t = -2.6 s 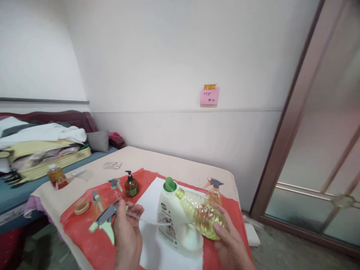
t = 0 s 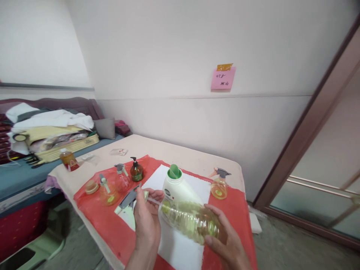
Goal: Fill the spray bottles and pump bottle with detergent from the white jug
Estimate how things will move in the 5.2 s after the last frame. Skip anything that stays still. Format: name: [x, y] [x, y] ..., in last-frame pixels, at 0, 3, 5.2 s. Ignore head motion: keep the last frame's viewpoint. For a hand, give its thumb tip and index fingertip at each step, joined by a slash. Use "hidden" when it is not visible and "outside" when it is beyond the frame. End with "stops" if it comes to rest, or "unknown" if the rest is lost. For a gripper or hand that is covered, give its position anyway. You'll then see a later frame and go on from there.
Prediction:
ribbed yellow spray bottle: [192, 221] [159, 177] [159, 182]
gray spray head with green trigger: [128, 201] [156, 164] [159, 162]
left hand: [140, 187]/[150, 192] [152, 171]/[144, 169] [147, 186]/[136, 180]
right hand: [208, 232]/[206, 207] [216, 205]/[207, 209] [226, 206]/[222, 206]

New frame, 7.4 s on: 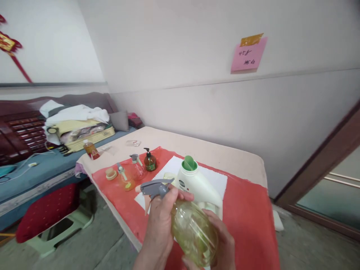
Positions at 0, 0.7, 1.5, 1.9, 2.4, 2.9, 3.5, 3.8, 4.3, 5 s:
round yellow spray bottle: [193, 232] [190, 226] [215, 180] [205, 159] [187, 147] [190, 147] [210, 170] [222, 193] [227, 206] [182, 227]
gray spray head with peach trigger: [155, 188] [142, 188] [118, 178] [117, 178] [115, 179] [118, 179] [126, 178] [133, 178] [135, 175] [148, 177]
left hand: [176, 188]/[180, 199] [161, 179]/[170, 192] [136, 168]/[142, 175] [135, 169]/[143, 177] [134, 170]/[143, 176] [137, 171]/[145, 177] [143, 170]/[150, 177] [149, 169]/[156, 178] [149, 172]/[146, 180] [160, 174]/[158, 183]
right hand: [188, 252]/[207, 219] [205, 251]/[198, 205] [214, 186]/[227, 166] [206, 160]/[220, 137] [182, 144]/[194, 122] [184, 145]/[195, 126] [215, 173]/[229, 155] [229, 199]/[233, 183] [225, 220]/[232, 192] [180, 250]/[184, 211]

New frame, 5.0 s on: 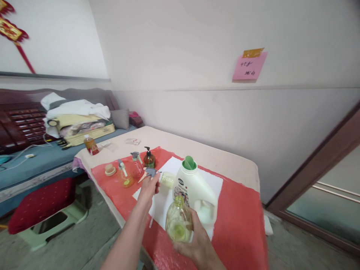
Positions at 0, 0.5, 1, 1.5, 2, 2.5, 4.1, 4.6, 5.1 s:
round yellow spray bottle: [179, 221] [173, 230] [184, 213] [192, 213] [189, 220] [189, 218] [147, 186] stops
gray spray head with peach trigger: [150, 173] [121, 173] [156, 174] [163, 178] [164, 177] [160, 178] [142, 169] [141, 172] [143, 172]
left hand: [161, 171]/[158, 180] [128, 168]/[136, 173] [161, 174]/[169, 178] [171, 179]/[179, 182] [172, 180]/[179, 185] [166, 178]/[173, 184] [146, 169]/[147, 171] [148, 176]/[145, 175] [157, 182]/[155, 183]
right hand: [176, 242]/[182, 208] [179, 257]/[176, 217] [185, 231]/[194, 202] [192, 229]/[202, 201] [203, 219]/[189, 206] [184, 232]/[200, 204] [192, 211]/[188, 215] [192, 213]/[190, 215] [191, 215]/[189, 219]

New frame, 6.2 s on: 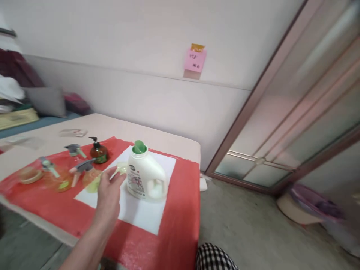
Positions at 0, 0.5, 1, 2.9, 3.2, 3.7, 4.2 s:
left hand: [126, 172]/[118, 167] [126, 171]/[117, 167] [119, 169]/[114, 166] [102, 171]/[112, 189] [111, 164]/[114, 170] [120, 181]/[128, 165] [123, 176]/[119, 164]

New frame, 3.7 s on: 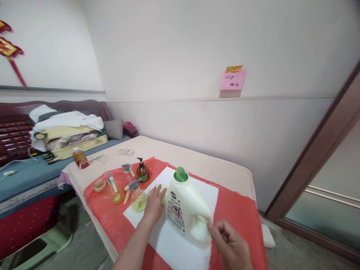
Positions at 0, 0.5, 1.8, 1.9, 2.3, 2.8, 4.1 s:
round yellow spray bottle: [139, 200] [139, 200] [157, 212] [164, 215] [180, 244] [175, 239] [171, 232]
gray spray head with peach trigger: [134, 185] [134, 185] [131, 186] [135, 187] [144, 206] [136, 205] [141, 196]
left hand: [158, 204]/[166, 188] [161, 199]/[158, 185] [151, 190]/[151, 188] [154, 193]/[156, 190] [165, 216]/[172, 210] [162, 199]/[160, 208] [160, 195]/[159, 202]
right hand: [209, 222]/[218, 240] [210, 221]/[219, 239] [191, 239]/[188, 237] [193, 239]/[186, 233] unknown

